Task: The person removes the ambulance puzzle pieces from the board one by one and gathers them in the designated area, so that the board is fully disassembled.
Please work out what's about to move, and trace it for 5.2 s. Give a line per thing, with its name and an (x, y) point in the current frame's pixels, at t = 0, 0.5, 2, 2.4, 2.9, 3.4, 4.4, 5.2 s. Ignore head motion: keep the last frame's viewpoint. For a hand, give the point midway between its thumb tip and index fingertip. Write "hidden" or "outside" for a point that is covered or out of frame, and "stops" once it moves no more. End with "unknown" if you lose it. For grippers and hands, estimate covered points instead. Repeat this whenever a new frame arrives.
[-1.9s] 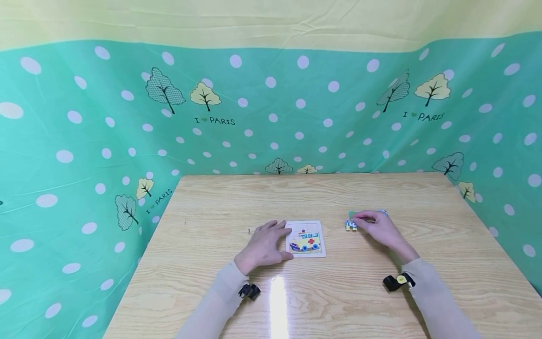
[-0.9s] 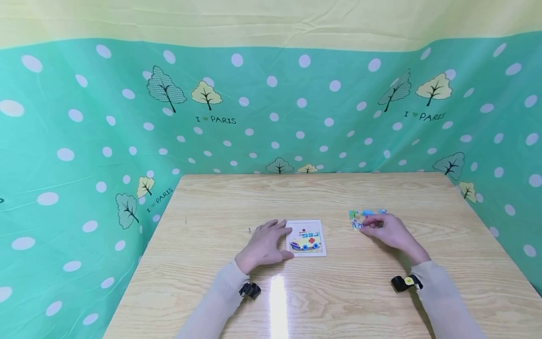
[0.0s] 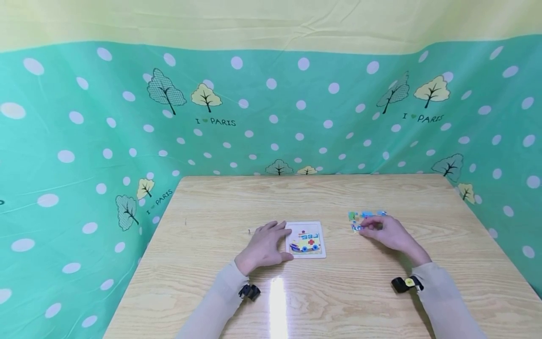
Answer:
yellow puzzle piece with red siren: (304, 236) (304, 236) (304, 236) (306, 237) (306, 236) (307, 236) (318, 232) (346, 231)
right hand: (359, 230) (342, 233) (310, 242) (300, 239) (299, 241) (299, 240) (318, 228) (347, 226)

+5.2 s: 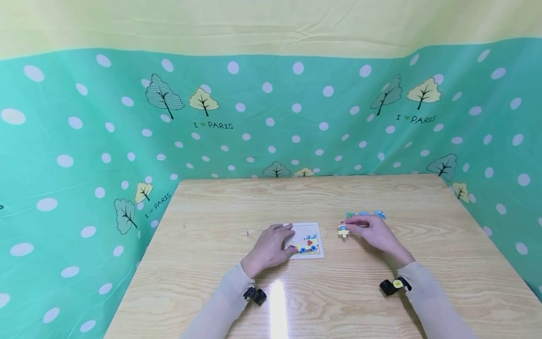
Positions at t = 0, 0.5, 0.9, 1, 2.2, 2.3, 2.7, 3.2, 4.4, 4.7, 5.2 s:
yellow puzzle piece with red siren: (343, 231) (365, 227) (371, 229) (371, 230) (368, 229) (368, 229) hidden hidden (370, 229) stops
right hand: (344, 226) (366, 221) (372, 225) (372, 226) (367, 228) (366, 228) (358, 228) (340, 232) (311, 242) stops

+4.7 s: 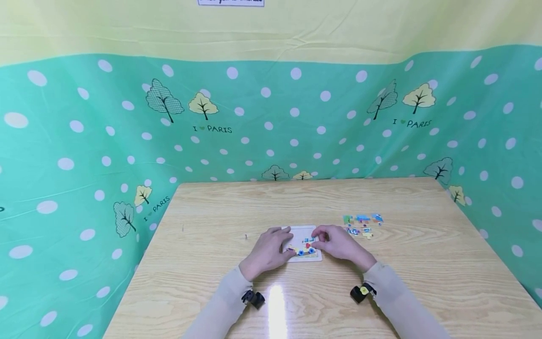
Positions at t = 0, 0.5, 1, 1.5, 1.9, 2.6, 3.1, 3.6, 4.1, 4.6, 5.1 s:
puzzle piece with red cross: (310, 242) (309, 242) (310, 241) (310, 242) (311, 242) (319, 234) (340, 227) (358, 225) (378, 220) (380, 229) (379, 230)
right hand: (309, 244) (311, 242) (313, 238) (311, 243) (311, 246) (320, 232) (343, 223) (361, 219) (381, 217) (385, 226) (384, 227)

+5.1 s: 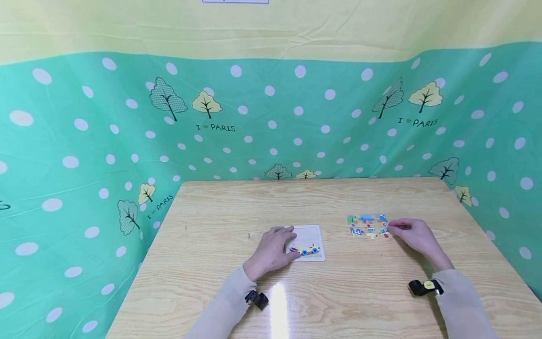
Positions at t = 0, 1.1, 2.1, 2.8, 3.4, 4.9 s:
right hand: (389, 228) (373, 227) (327, 237) (303, 241) (293, 251) (293, 248)

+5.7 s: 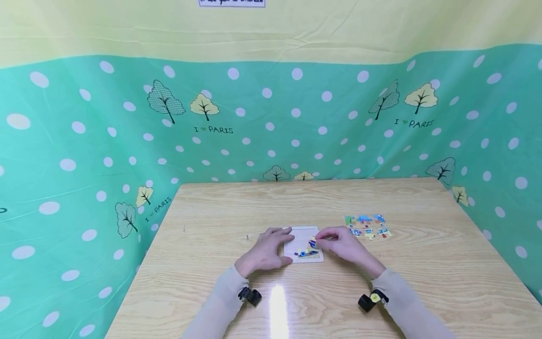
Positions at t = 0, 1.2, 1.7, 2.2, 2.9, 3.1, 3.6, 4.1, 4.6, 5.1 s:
corner puzzle piece with purple bumper: (313, 243) (347, 246) (357, 246) (356, 246) (357, 246) (357, 246) (358, 246) hidden hidden hidden
right hand: (314, 242) (349, 244) (358, 244) (357, 251) (359, 250) (359, 250) (358, 250) (346, 247) (331, 250) (319, 251)

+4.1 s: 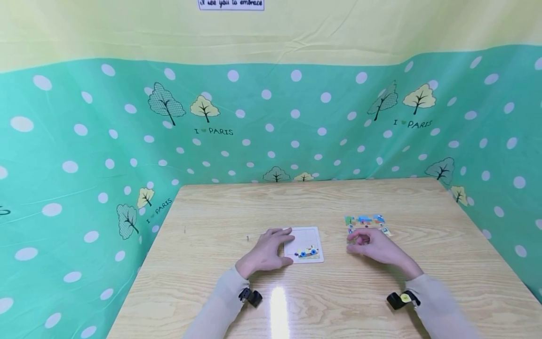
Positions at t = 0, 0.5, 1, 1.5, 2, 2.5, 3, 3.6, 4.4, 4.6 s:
yellow puzzle piece with blue wheel: (302, 254) (302, 254) (302, 254) (302, 254) (302, 254) (302, 253) (302, 254) (302, 254) (315, 250) (320, 250)
right hand: (346, 247) (331, 250) (319, 251) (305, 251) (303, 255) (303, 255) (303, 255) (303, 252) (317, 247) (322, 246)

